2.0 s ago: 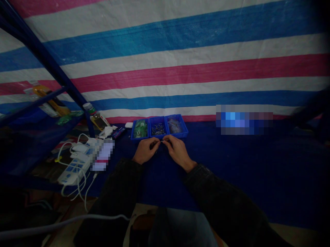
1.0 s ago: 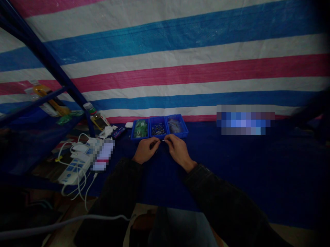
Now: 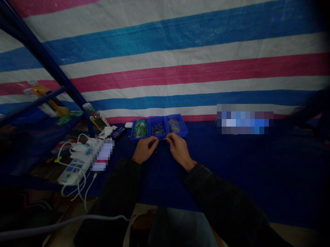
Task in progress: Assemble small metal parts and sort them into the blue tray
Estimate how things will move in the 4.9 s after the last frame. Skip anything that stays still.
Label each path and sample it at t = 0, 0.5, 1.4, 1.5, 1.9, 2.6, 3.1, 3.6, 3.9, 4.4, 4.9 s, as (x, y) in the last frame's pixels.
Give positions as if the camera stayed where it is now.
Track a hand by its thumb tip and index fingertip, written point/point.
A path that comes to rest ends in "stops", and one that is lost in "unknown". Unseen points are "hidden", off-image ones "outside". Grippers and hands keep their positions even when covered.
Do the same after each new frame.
small metal part: (162, 140) (163, 141) (162, 142) (161, 142) (163, 142) (164, 139) (171, 133) (164, 132) hidden hidden hidden
left hand: (159, 142)/(159, 143) (160, 143)/(161, 144) (161, 144)/(162, 147) (161, 145)/(162, 147) (162, 144)/(162, 146) (159, 142)/(160, 144) (162, 147)/(163, 146) (160, 149)/(156, 150) stops
right hand: (168, 139)/(166, 139) (168, 140)/(166, 141) (164, 142)/(163, 145) (163, 141)/(164, 146) (164, 140)/(167, 148) (168, 139)/(165, 139) (173, 133)/(172, 135) (167, 134)/(164, 132) (165, 137)/(162, 136) (159, 149)/(158, 148) (161, 148)/(159, 148)

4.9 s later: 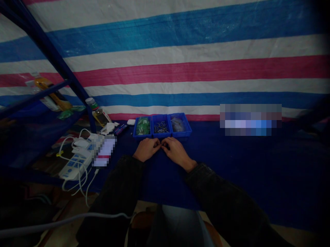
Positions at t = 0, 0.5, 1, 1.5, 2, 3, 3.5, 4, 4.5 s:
left hand: (162, 145)/(160, 146) (163, 142)/(162, 146) (164, 147)/(162, 147) (163, 148)/(163, 148) (162, 141)/(164, 140) (163, 142)/(164, 144) stops
right hand: (163, 146)/(162, 146) (164, 147)/(163, 148) (166, 147)/(164, 147) (169, 146)/(165, 145) (165, 141)/(162, 143) stops

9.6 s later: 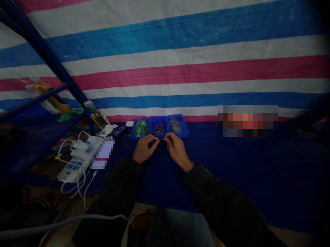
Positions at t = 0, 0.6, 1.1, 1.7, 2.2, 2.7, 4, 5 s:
small metal part: (162, 140) (162, 141) (163, 143) (160, 141) (161, 140) (162, 142) (161, 141) (159, 131)
left hand: (159, 141)/(160, 143) (160, 142)/(159, 144) (162, 144)/(159, 150) (161, 143)/(162, 144) (161, 142)/(162, 143) (162, 144)/(162, 145) (160, 142)/(161, 144) (159, 132)/(156, 131)
right hand: (167, 139)/(165, 141) (165, 137)/(168, 147) (163, 139)/(166, 148) (162, 142)/(160, 142) (163, 141)/(161, 142) (163, 139)/(166, 149) (163, 142)/(162, 143) (169, 135)/(168, 145)

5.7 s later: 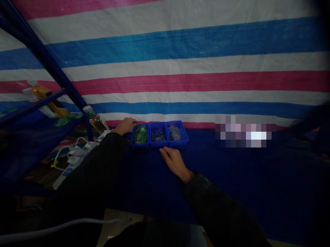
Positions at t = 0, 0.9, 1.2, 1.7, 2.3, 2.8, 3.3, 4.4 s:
blue plastic tray: (140, 134) (137, 142) (141, 144) (144, 142) (145, 145) (135, 138) (141, 133) (140, 136)
pile of small green plastic pieces: (141, 134) (137, 142) (145, 153) (152, 161) (151, 166) (153, 169) (153, 169) (159, 175)
left hand: (137, 125)/(138, 124) (126, 132)/(127, 131) (133, 142)/(134, 140) (144, 150)/(144, 145) (147, 157)/(148, 150) (128, 125)/(130, 125) (139, 121)/(140, 122) (157, 190)/(157, 162)
right hand: (160, 150)/(163, 159) (151, 167)/(154, 148) (152, 172)/(151, 147) (151, 174)/(148, 149) (151, 176)/(146, 158) (152, 179)/(149, 164) (151, 186)/(146, 166) (166, 148)/(161, 145)

